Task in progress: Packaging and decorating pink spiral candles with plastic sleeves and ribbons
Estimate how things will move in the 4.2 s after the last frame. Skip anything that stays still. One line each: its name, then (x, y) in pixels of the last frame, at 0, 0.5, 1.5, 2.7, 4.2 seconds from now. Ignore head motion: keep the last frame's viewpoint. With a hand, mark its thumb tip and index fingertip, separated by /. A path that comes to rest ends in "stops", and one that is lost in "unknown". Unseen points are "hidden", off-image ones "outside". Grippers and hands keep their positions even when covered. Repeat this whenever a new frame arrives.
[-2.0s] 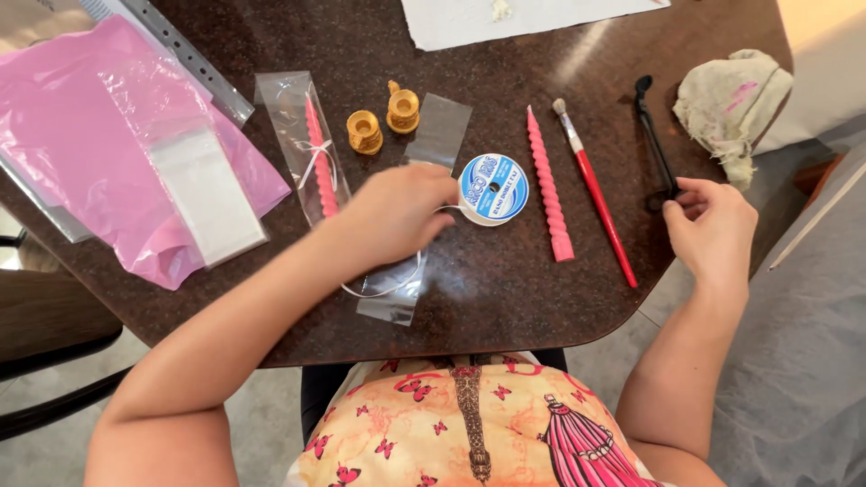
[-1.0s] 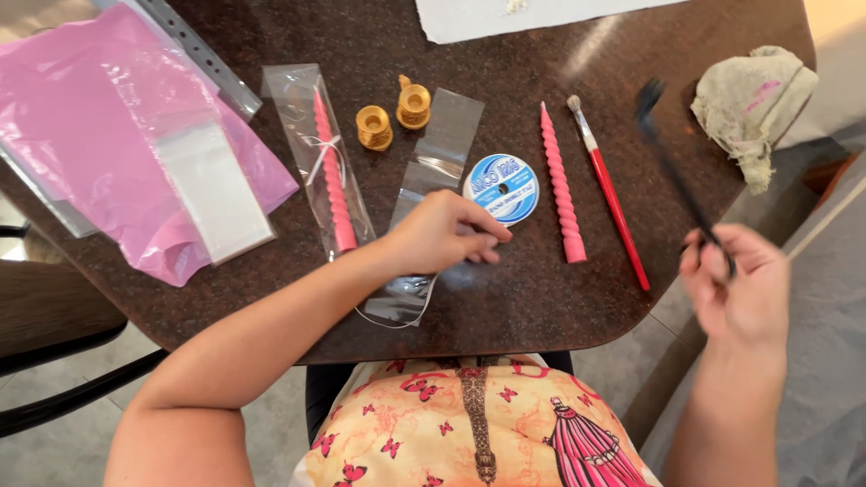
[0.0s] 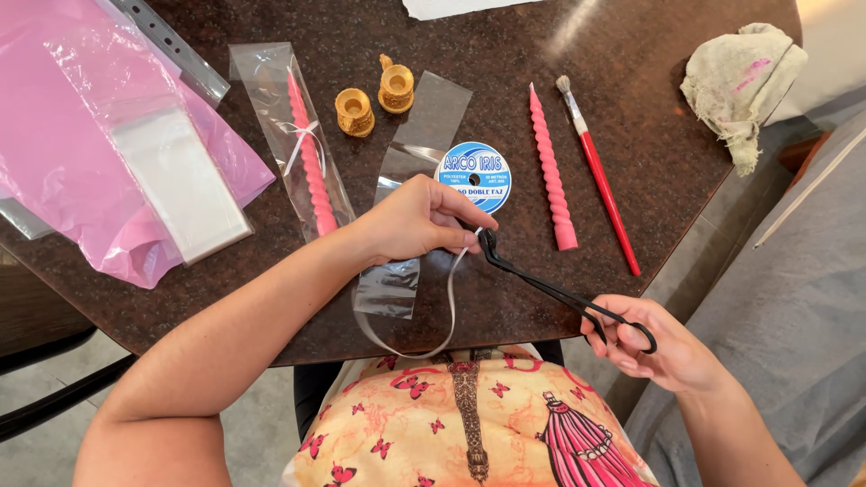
black wick trimmer scissors: (558, 294) (554, 291) (690, 163) stops
piece of white ribbon: (451, 325) (445, 330) (425, 293) (435, 309) (414, 256)
unwrapped pink spiral candle: (551, 170) (551, 170) (551, 170) (551, 170) outside
red-handled paintbrush: (598, 174) (598, 174) (598, 174) (598, 174) (608, 69)
left hand: (477, 247)/(494, 229) (469, 258)/(492, 223) (429, 212)/(433, 179) (392, 242)/(391, 242) (412, 4)/outside
right hand: (622, 329)/(586, 333) (613, 324)/(584, 330) (662, 215)/(687, 179) (538, 158)/(562, 153) (578, 96)/(578, 101)

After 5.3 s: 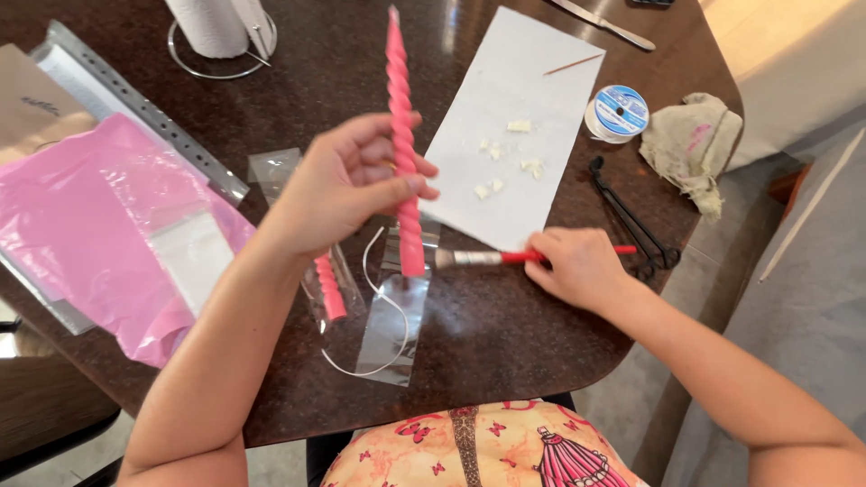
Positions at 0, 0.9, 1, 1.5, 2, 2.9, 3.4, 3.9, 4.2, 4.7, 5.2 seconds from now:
unwrapped pink spiral candle: (403, 146) (479, 139) (480, 136) (486, 152) (501, 146) (505, 149) (503, 152) (500, 155) (496, 155) (492, 169) (487, 171)
red-handled paintbrush: (532, 256) (776, 121) (737, 145) (650, 214) (640, 225) (638, 229) (633, 225) (629, 225) (639, 234) stops
white paper towel sheet with wax bits: (511, 133) (521, 150) stops
left hand: (421, 185)/(421, 124) (494, 162)/(493, 110) (493, 159)/(488, 103) (483, 174)/(509, 98) (481, 174)/(519, 106) (482, 176)/(522, 111) (484, 179)/(521, 112) (483, 180)/(520, 114) (482, 179)/(519, 113) (495, 191)/(517, 118) (491, 188)/(517, 120)
right hand: (529, 257)/(540, 255) (704, 71)/(697, 84) (653, 84)/(661, 86) (553, 145)/(565, 124) (554, 139)/(560, 134) (557, 138)/(555, 136) (557, 137)/(557, 134) (554, 141)/(551, 135) (545, 143)/(542, 141) stops

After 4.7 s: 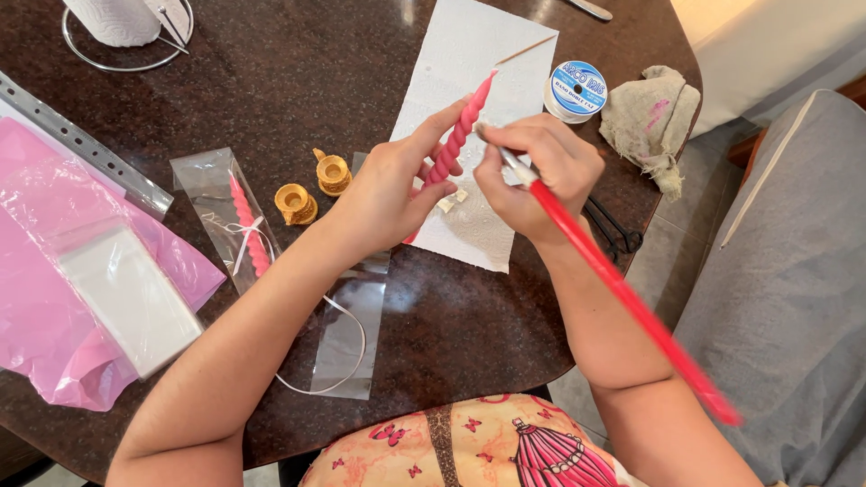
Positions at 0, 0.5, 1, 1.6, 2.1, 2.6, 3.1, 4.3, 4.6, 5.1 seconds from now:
red-handled paintbrush: (586, 250) (590, 256) (584, 249) (624, 269) (629, 271) (619, 268) (636, 270) (623, 235) (619, 237) (599, 236)
left hand: (446, 187)/(463, 105) (442, 184)/(463, 107) (441, 186)/(462, 110) (452, 195)/(472, 108) (459, 185)/(474, 101) stops
right hand: (491, 132)/(487, 129) (490, 134)/(484, 132) (494, 130)/(486, 129) (501, 135)/(503, 139) (521, 126)/(516, 125) (518, 129)/(514, 127) (530, 123)/(523, 117) (492, 123)/(494, 117) (492, 124)/(495, 118) (483, 125)/(486, 120)

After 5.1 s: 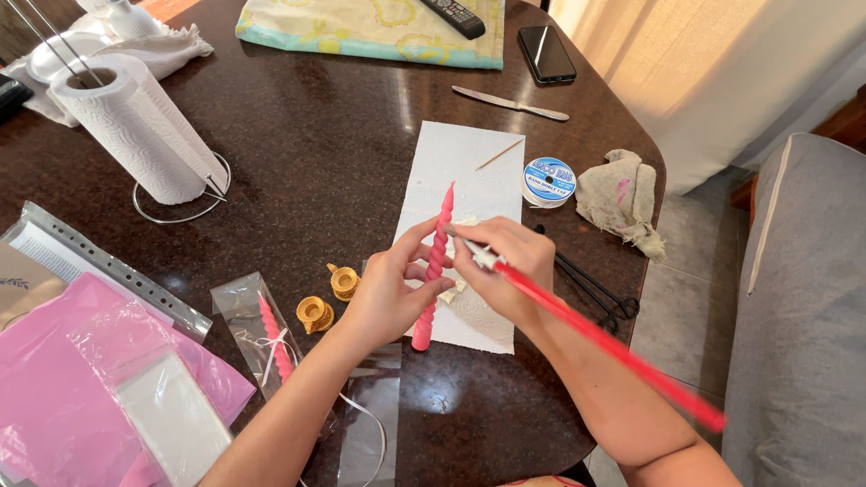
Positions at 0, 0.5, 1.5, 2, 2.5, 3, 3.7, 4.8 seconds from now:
red-handled paintbrush: (568, 317) (560, 324) (575, 317) (557, 326) (552, 336) (560, 325) (576, 328) (546, 329)

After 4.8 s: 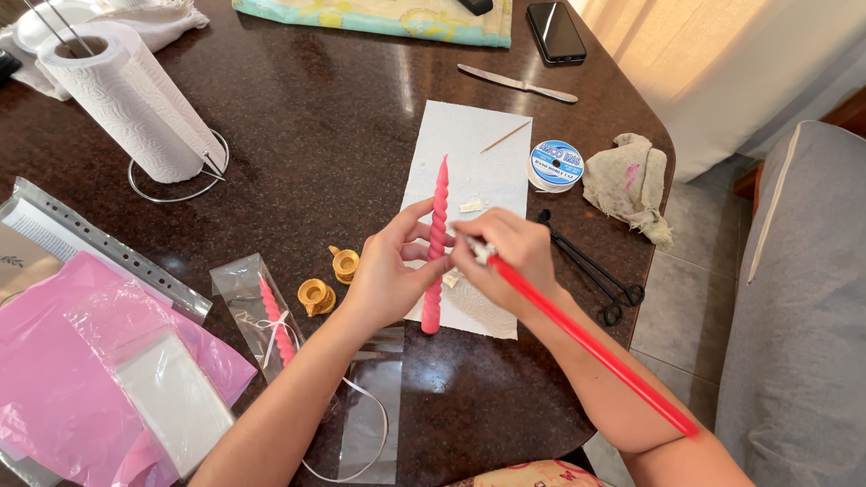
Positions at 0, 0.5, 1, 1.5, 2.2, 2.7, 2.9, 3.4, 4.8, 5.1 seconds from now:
unwrapped pink spiral candle: (437, 245) (433, 245) (426, 240) (425, 240) (448, 265) (440, 239) (437, 236) (434, 232) stops
red-handled paintbrush: (555, 315) (625, 220) (553, 308) (541, 329) (626, 210) (591, 269) (562, 303) (552, 317) (609, 266) (681, 236)
left hand: (451, 261)/(438, 201) (454, 264)/(431, 213) (443, 259)/(421, 209) (438, 259)/(426, 207) (447, 254)/(457, 236) (449, 256)/(433, 206) (445, 255)/(432, 204) (442, 252)/(431, 201) (439, 252)/(425, 203) (438, 250)/(419, 199)
right hand: (455, 230)/(454, 229) (477, 210)/(480, 208) (439, 236)/(438, 235) (439, 238)/(437, 236) (488, 197)/(488, 194) (458, 226)/(460, 214) (449, 229)/(448, 227) (449, 230)/(445, 226) (488, 199)/(491, 189) (573, 152)/(553, 164)

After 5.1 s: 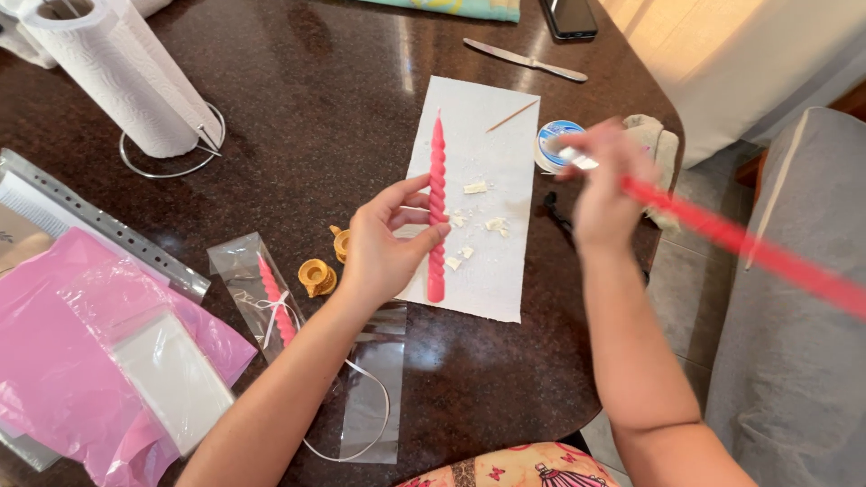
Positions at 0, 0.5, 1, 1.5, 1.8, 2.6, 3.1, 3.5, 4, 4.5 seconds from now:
red-handled paintbrush: (697, 219) (533, 47) (546, 60) (542, 21) (545, 76) (449, 150) (453, 142) (453, 142) (451, 152) (450, 160)
wooden toothpick: (511, 115) (507, 121) (508, 124) (519, 89) (505, 116) (461, 204) (464, 201) (462, 199) (463, 203) (464, 208)
right hand: (588, 129)/(566, 142) (529, 108)/(518, 117) (519, 112)/(524, 102) (529, 64)/(529, 67) (520, 125)/(523, 123) (465, 208)/(468, 203) (466, 207)/(471, 204) (469, 205)/(472, 202) (472, 207)/(473, 206) (472, 208)/(476, 211)

